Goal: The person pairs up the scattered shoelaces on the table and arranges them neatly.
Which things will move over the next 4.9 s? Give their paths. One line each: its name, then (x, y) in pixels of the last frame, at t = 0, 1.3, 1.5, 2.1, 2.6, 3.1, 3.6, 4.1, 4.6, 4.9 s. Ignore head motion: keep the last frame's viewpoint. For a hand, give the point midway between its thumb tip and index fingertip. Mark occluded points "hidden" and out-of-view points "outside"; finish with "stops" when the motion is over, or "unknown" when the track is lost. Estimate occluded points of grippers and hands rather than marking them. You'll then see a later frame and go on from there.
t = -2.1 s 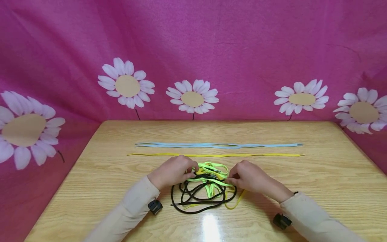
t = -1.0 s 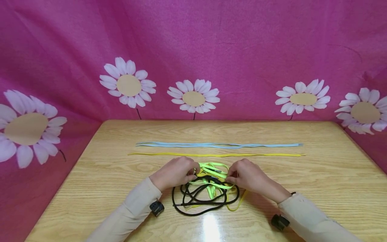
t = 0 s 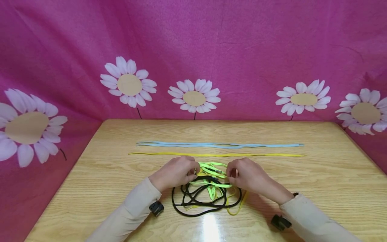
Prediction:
yellow shoelace: (212, 175) (218, 166) (221, 165) (229, 161) (230, 157) (230, 151) (228, 149) (223, 148) stops
left hand: (200, 173) (187, 166) (186, 168) (184, 168) (173, 166) (158, 152) (144, 145) (139, 144) stops
right hand: (230, 176) (257, 164) (260, 162) (278, 154) (296, 148) (306, 150) (314, 152) (311, 150) (308, 152) (308, 152)

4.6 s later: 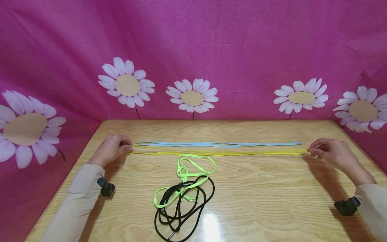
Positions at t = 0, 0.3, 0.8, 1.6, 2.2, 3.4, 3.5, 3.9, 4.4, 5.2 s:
neon green shoelace: (191, 167) (191, 167) (191, 167) (191, 167) (191, 167) (191, 167) (191, 167) (191, 167) (193, 167) (208, 170)
left hand: (137, 146) (137, 147) (137, 149) (138, 151) (140, 150) (139, 146) (142, 144) (168, 157) (181, 165) (191, 174)
right hand: (306, 150) (307, 150) (302, 151) (299, 152) (303, 151) (298, 145) (294, 144) (253, 157) (216, 169) (240, 187)

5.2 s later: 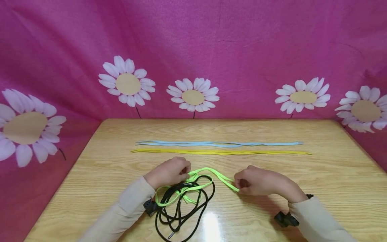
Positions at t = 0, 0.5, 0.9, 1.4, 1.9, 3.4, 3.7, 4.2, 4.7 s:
neon green shoelace: (209, 170) (219, 175) (220, 177) (227, 174) (227, 174) (227, 162) stops
left hand: (191, 174) (188, 172) (179, 168) (196, 174) (196, 175) (153, 161) (141, 161) (130, 161) (129, 161)
right hand: (240, 187) (258, 174) (269, 167) (269, 164) (269, 164) (285, 164) (295, 166) (312, 164) (323, 164)

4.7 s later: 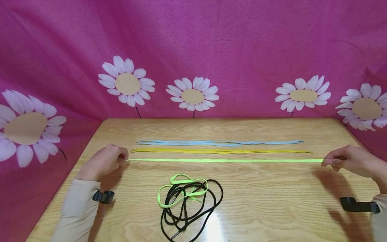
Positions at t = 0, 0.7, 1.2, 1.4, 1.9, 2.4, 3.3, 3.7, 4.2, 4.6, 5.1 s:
left hand: (129, 160) (129, 160) (129, 161) (129, 160) (132, 160) (134, 160) (133, 161) (128, 161) (144, 159) (171, 171) (183, 180)
right hand: (323, 162) (318, 158) (317, 159) (316, 159) (314, 162) unknown

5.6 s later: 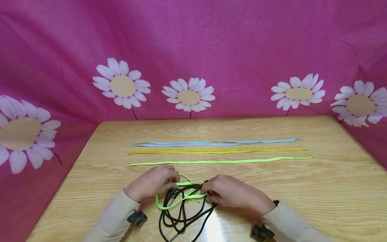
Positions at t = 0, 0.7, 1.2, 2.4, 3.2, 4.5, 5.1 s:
neon green shoelace: (183, 192) (185, 191) (192, 182) (207, 159) (214, 154) (227, 150) (226, 152)
left hand: (182, 183) (179, 182) (173, 179) (155, 169) (146, 164) (133, 158) (131, 156)
right hand: (206, 194) (211, 190) (221, 181) (256, 157) (285, 139) (319, 137) (324, 147)

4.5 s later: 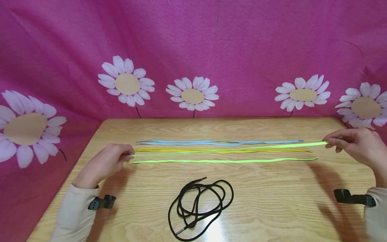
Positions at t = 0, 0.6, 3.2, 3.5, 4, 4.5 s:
neon green shoelace: (230, 149) (229, 152) (225, 163) stops
left hand: (137, 156) (134, 154) (146, 163) (168, 174) (187, 186) (184, 194)
right hand: (323, 139) (328, 148) unknown

